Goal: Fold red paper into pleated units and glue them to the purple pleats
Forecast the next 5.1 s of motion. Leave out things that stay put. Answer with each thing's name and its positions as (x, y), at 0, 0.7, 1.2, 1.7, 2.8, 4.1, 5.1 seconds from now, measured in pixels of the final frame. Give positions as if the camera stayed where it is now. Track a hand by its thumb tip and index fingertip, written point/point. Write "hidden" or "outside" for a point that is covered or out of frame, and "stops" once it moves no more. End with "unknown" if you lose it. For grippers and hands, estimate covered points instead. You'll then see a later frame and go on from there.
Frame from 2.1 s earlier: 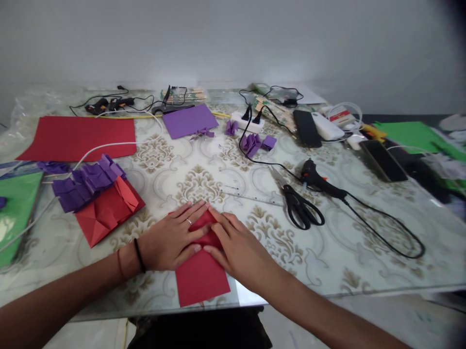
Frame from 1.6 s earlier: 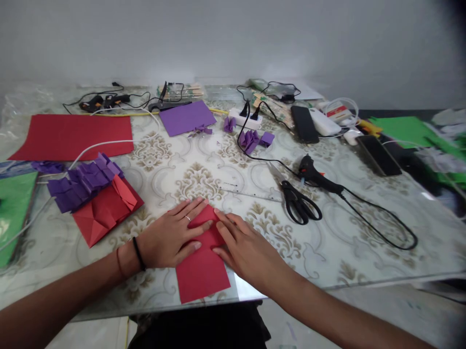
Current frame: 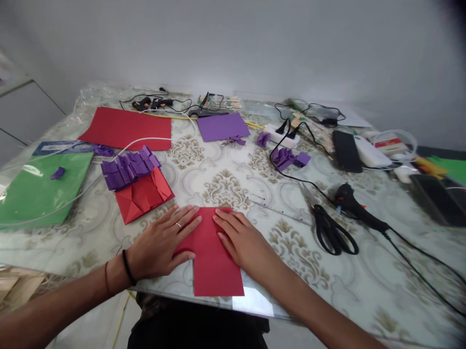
partly folded red paper sheet: (213, 248) (213, 249) (211, 248) (210, 249) (211, 250) (225, 265) (215, 256)
left hand: (194, 254)/(202, 219) (204, 241)/(212, 214) (177, 236)/(193, 214) (195, 224)/(198, 209) unknown
right hand: (219, 231)/(210, 217) (214, 239)/(212, 217) (216, 242)/(213, 218) (216, 243)/(213, 217) (216, 244)/(211, 219) (229, 223)/(231, 224) (241, 212)/(238, 211)

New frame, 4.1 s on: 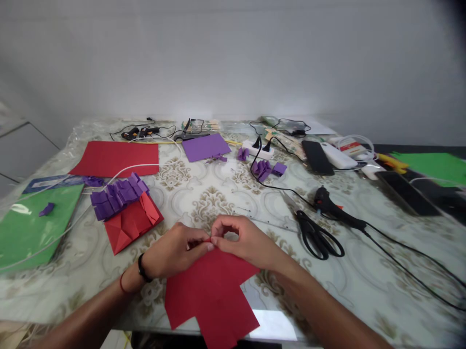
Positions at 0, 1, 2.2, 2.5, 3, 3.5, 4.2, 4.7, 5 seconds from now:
partly folded red paper sheet: (212, 288) (203, 279) (214, 289) (215, 297) (225, 276) (214, 290) (195, 262) (203, 257) (206, 256)
left hand: (210, 243)/(202, 257) (202, 232)/(189, 246) (208, 237)/(206, 239) (204, 244)/(205, 244) (192, 243)/(191, 241) (210, 246)/(204, 252) (189, 219)/(187, 226) (200, 237)/(195, 223) (199, 235)/(197, 225)
right hand: (213, 242)/(215, 243) (224, 230)/(222, 229) (214, 238)/(213, 243) (213, 245)/(212, 250) (226, 229)/(227, 233) (209, 240)/(210, 243) (231, 233)/(234, 234) (216, 224)/(220, 230) (217, 230)/(217, 228)

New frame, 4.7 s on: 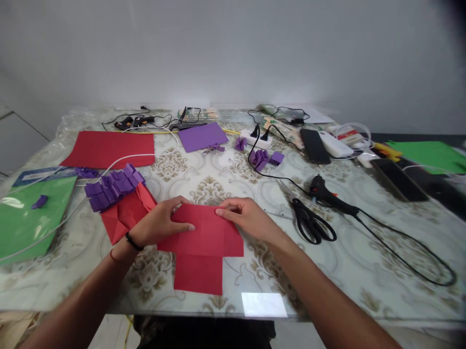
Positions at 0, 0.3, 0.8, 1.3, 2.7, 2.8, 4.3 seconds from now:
partly folded red paper sheet: (200, 243) (203, 243) (205, 238) (209, 255) (197, 240) (196, 240) (212, 237)
left hand: (197, 225)/(191, 212) (196, 223)/(193, 213) (194, 213)/(192, 205) (198, 227)/(199, 210) (177, 202)/(171, 212) (176, 201)/(168, 210) (196, 220)/(196, 207)
right hand: (213, 212)/(217, 218) (213, 217)/(214, 216) (219, 210)/(215, 198) (216, 222)/(212, 217) (214, 240)/(211, 242) (214, 242)/(208, 245) (226, 207)/(221, 218)

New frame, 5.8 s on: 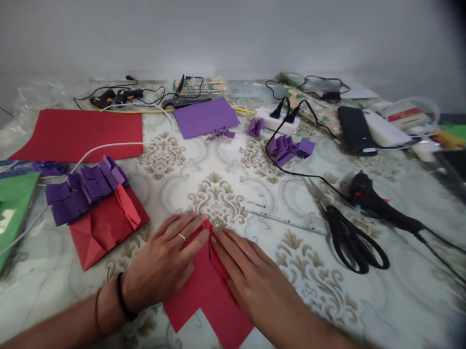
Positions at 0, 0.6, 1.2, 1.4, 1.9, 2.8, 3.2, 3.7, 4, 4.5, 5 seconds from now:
partly folded red paper sheet: (206, 286) (209, 278) (209, 275) (211, 276) (216, 285) (211, 287) (226, 306) (226, 303) (224, 301) (225, 300) (226, 298)
left hand: (188, 252)/(210, 233) (192, 250)/(223, 238) (191, 258)/(223, 245) (194, 260)/(224, 246) (204, 263)/(222, 247) (195, 266)/(217, 253) (193, 318)/(213, 279) outside/(189, 345) (190, 339)/(185, 341) (191, 337)/(211, 329) (191, 328)/(210, 329)
right hand: (227, 263)/(212, 240) (229, 294)/(218, 270) (231, 301)/(218, 284) (235, 297)/(221, 283) (231, 277)/(219, 249) (271, 327)/(244, 297) outside/(209, 335) (231, 341)/(226, 348) (230, 312)/(230, 324) (229, 305)/(223, 288) outside/(221, 342)

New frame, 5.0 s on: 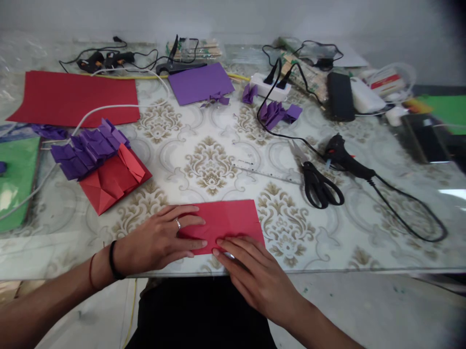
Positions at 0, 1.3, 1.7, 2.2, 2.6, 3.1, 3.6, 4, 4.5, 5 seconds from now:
partly folded red paper sheet: (218, 227) (220, 227) (220, 227) (216, 227) (204, 234) (200, 209) (202, 211) (203, 215) (204, 218) (204, 219)
left hand: (191, 246)/(206, 245) (187, 249)/(208, 249) (186, 250)/(208, 247) (203, 236)/(216, 199) (183, 231)/(198, 188) (189, 227)/(201, 227) (180, 223)/(201, 230) (179, 227)/(201, 232) (182, 234)/(204, 233) (181, 243)/(202, 238)
right hand: (233, 265)/(214, 253) (230, 271)/(214, 255) (248, 269)/(234, 258) (215, 251)/(222, 220) (216, 251)/(214, 216) (218, 228)/(223, 232) (228, 222)/(212, 226) (230, 226)/(205, 221) (227, 227)/(205, 224) (225, 235)/(205, 230)

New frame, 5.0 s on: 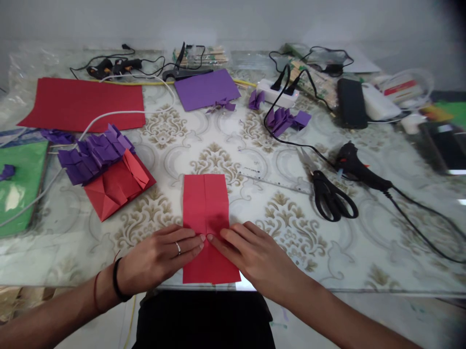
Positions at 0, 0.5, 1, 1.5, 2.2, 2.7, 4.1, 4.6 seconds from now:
left hand: (184, 254)/(205, 249) (187, 265)/(200, 256) (176, 264)/(196, 255) unknown
right hand: (230, 247)/(209, 240) (241, 265)/(217, 247) (254, 276)/(224, 255) (240, 272)/(220, 252) (233, 270)/(219, 250) (235, 275)/(220, 256) (265, 275)/(226, 257) (275, 275)/(232, 259)

